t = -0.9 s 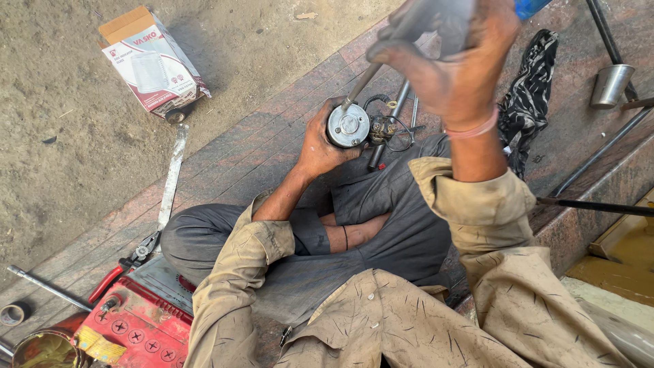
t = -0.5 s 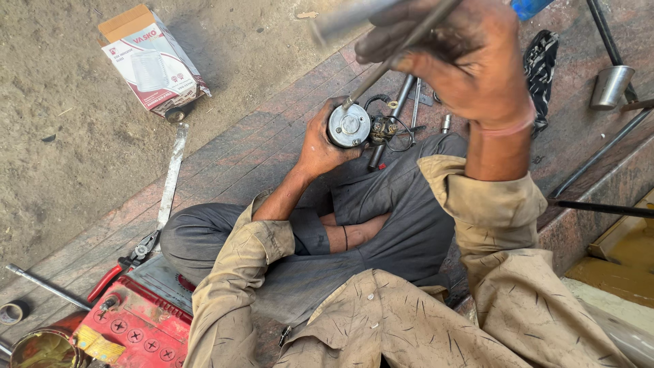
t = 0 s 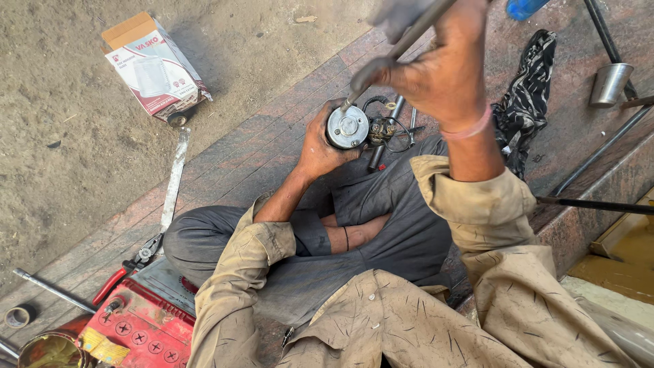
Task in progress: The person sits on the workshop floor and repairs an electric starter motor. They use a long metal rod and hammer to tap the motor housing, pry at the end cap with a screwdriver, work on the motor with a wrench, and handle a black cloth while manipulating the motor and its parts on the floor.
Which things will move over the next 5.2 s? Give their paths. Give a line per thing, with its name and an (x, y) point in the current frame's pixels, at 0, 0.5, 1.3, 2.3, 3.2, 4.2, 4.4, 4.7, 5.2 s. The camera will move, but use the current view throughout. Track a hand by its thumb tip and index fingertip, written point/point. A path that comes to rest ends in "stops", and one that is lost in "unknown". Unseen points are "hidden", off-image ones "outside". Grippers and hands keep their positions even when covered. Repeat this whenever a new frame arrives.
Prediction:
long metal T-handle socket wrench: (409, 39) (389, 35) (404, 34) (392, 35) (447, 53) (450, 73) (427, 98) (428, 86) (437, 86)
right hand: (358, 83)/(384, 30) (376, 74)/(364, 51) (371, 78)/(357, 45) (354, 70)/(371, 43) (423, 79)/(416, 53) (385, 115)/(394, 90) (389, 139)/(391, 117) (368, 124)/(384, 102) (379, 129)/(395, 106)

